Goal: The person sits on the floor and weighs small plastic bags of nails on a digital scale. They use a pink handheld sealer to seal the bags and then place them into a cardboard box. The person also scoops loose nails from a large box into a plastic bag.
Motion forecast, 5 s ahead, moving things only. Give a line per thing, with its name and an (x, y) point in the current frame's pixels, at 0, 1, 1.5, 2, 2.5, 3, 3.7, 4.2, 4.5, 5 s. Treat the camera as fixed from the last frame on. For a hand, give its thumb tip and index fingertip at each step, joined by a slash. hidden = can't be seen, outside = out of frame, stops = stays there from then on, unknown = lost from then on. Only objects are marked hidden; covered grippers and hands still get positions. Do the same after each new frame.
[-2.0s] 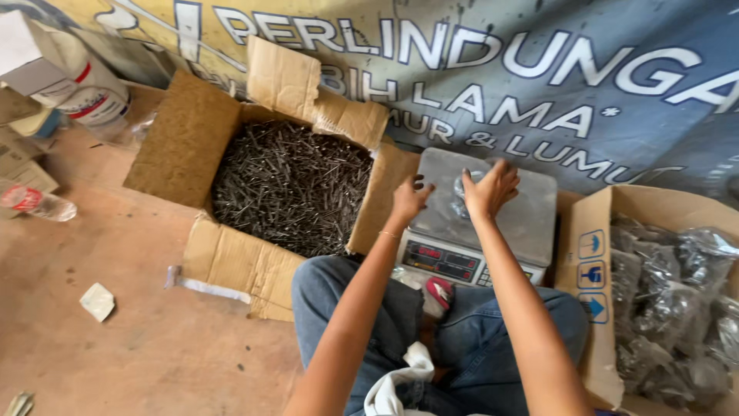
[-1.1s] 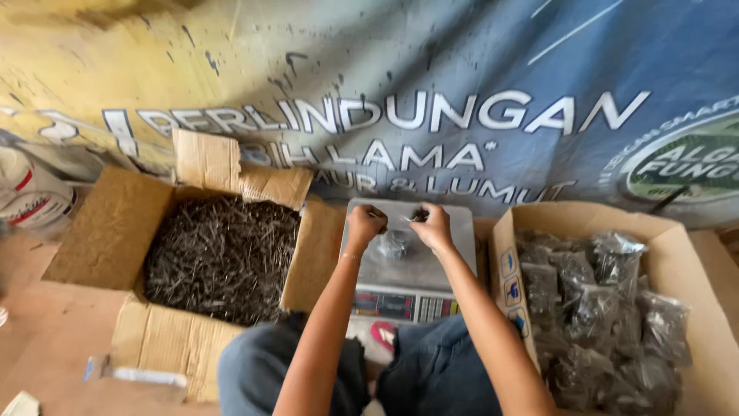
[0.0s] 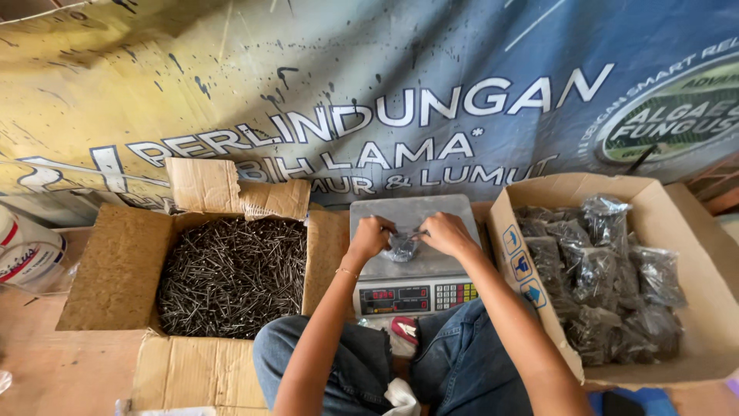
left hand: (386, 231)/(396, 232) (384, 236)/(384, 233) (379, 237)/(376, 232) (379, 239)/(377, 236) (390, 252)/(383, 238) (383, 242)/(382, 243) (386, 249)/(382, 244) (386, 248)/(385, 248) (394, 254)/(383, 236) (404, 257)/(396, 242)

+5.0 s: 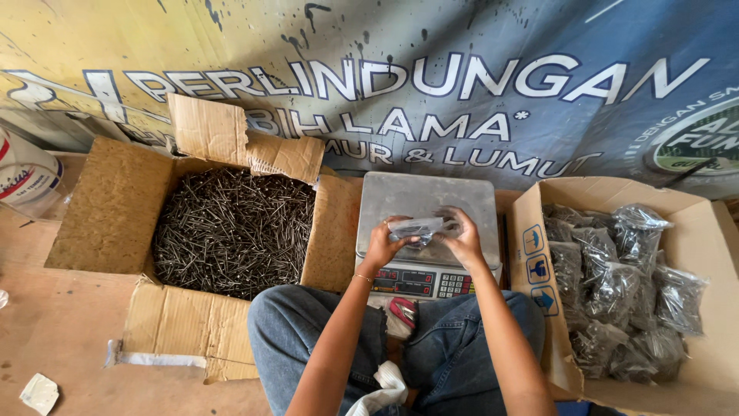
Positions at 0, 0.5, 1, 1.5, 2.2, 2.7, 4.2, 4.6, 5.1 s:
left hand: (417, 239)/(411, 222) (412, 228)/(412, 226) (410, 220)/(408, 220) (403, 234)/(393, 220) (402, 216)/(405, 214) (397, 217)/(392, 211) (398, 228)/(390, 225) (392, 221)/(384, 213) (388, 217)/(384, 214)
right hand: (427, 233)/(439, 205) (418, 227)/(422, 226) (441, 207)/(447, 201) (410, 229)/(415, 222) (435, 211)/(439, 206) (428, 224)/(429, 213) (428, 225)/(433, 223) (428, 220)/(429, 221) (422, 233)/(425, 223)

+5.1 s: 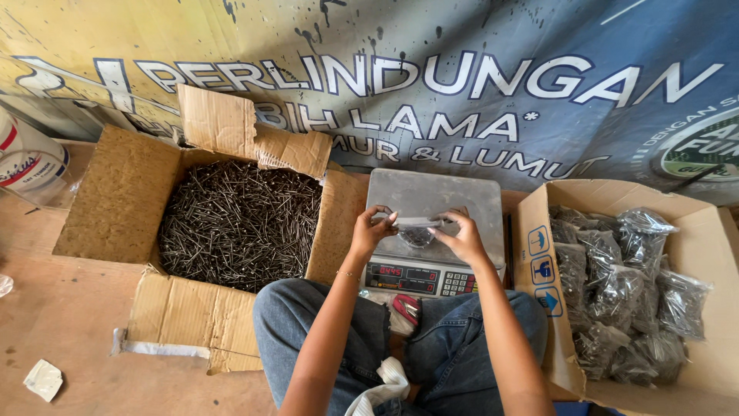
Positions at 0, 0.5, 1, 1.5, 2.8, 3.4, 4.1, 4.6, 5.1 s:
pink handheld stapler-style sealer: (406, 309) (406, 309) (406, 309) (406, 309) (406, 309) (397, 301) (439, 227) (430, 218) (443, 221)
left hand: (395, 214)/(392, 211) (403, 228)/(400, 217) (399, 226)/(399, 225) (398, 225)/(396, 219) (401, 222)/(402, 222) stops
right hand: (429, 231)/(432, 221) (434, 225)/(436, 220) (433, 226)/(435, 226) (431, 231)/(431, 225) (434, 235)/(452, 236) (393, 317)/(405, 293) (437, 229)/(439, 222) (439, 220)/(440, 216) (464, 226)/(445, 206)

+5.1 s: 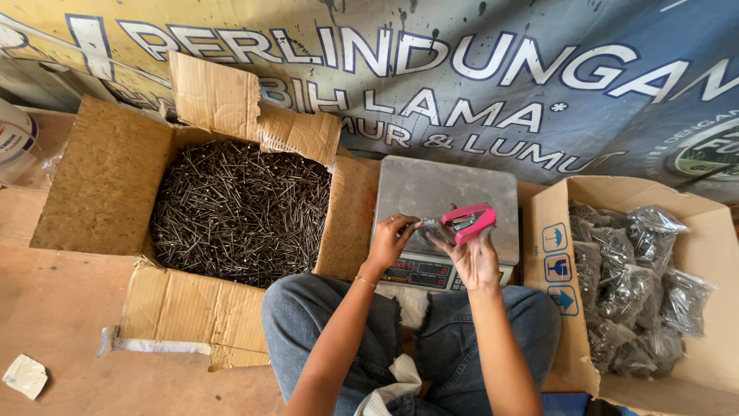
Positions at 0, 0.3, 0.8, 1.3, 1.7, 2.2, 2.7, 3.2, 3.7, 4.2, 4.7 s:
small clear plastic bag of nails: (433, 232) (436, 232) (436, 233) (432, 236) (427, 233) (423, 231) (418, 231) (414, 232) (413, 236) (420, 231) (420, 232)
pink handheld stapler-style sealer: (470, 221) (472, 233) (477, 219) (458, 223) (447, 220) (441, 219) stops
left hand: (419, 223)/(420, 222) (420, 224)/(420, 222) (420, 224)/(421, 224) (421, 225)/(421, 223) (420, 224)/(421, 224) (420, 224)/(418, 223) (422, 225)/(417, 224) (420, 229)/(411, 213) (431, 250)/(421, 211) (424, 242)/(420, 214) (426, 240)/(424, 219)
right hand: (490, 226)/(468, 202) (504, 231)/(461, 221) (496, 216)/(467, 210) (441, 218)/(457, 212) (438, 218)/(454, 223) (438, 216)/(448, 226) (439, 211)/(442, 209) (441, 208)/(439, 215) (448, 210)/(444, 221) (441, 209)/(440, 213) (441, 210)/(440, 213)

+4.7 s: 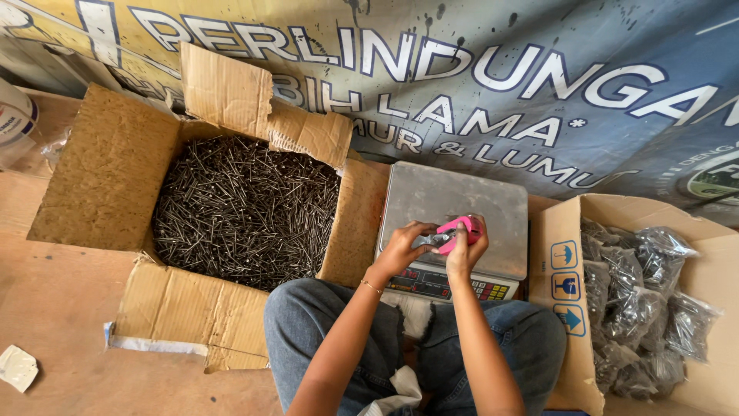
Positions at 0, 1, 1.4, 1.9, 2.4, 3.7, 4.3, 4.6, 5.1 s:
small clear plastic bag of nails: (431, 242) (450, 239) (452, 241) stops
pink handheld stapler-style sealer: (457, 233) (494, 228) (500, 235) (503, 238) (518, 234) (487, 226) stops
left hand: (437, 249)/(436, 228) (434, 236)/(436, 237) (428, 231)/(430, 231) (457, 239)/(456, 232) stops
right hand: (455, 221)/(455, 223) (481, 234)/(480, 221) (482, 239)/(482, 230) (484, 240)/(484, 231) (495, 235)/(510, 216) (471, 229)/(496, 223) (473, 224)/(487, 208) (471, 214)/(478, 207) (473, 215)/(478, 211)

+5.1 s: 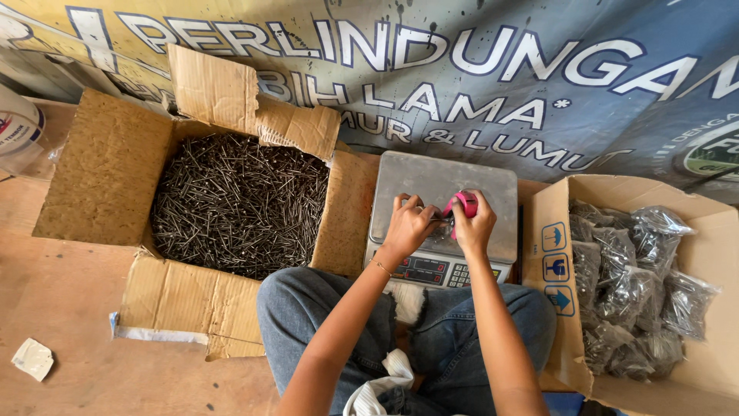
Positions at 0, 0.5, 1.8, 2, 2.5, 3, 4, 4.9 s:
small clear plastic bag of nails: (440, 228) (438, 230) (432, 225) (432, 228) (434, 227) (427, 232) (520, 266) (605, 289)
pink handheld stapler-style sealer: (463, 208) (465, 210) (449, 253) (405, 299) (406, 320) (406, 320) hidden hidden
left hand: (440, 224)/(435, 217) (444, 245)/(438, 212) (428, 223)/(422, 211) (419, 224)/(415, 216) (435, 244)/(422, 207) (432, 220)/(413, 231) (515, 284)/(507, 264) (560, 264)/(564, 251)
right hand: (455, 199)/(460, 195) (460, 199)/(463, 201) (438, 252)/(440, 243) (398, 309)/(402, 296) (437, 243)/(459, 212) (441, 219)/(433, 234) (521, 280)/(527, 258) (600, 280)/(611, 277)

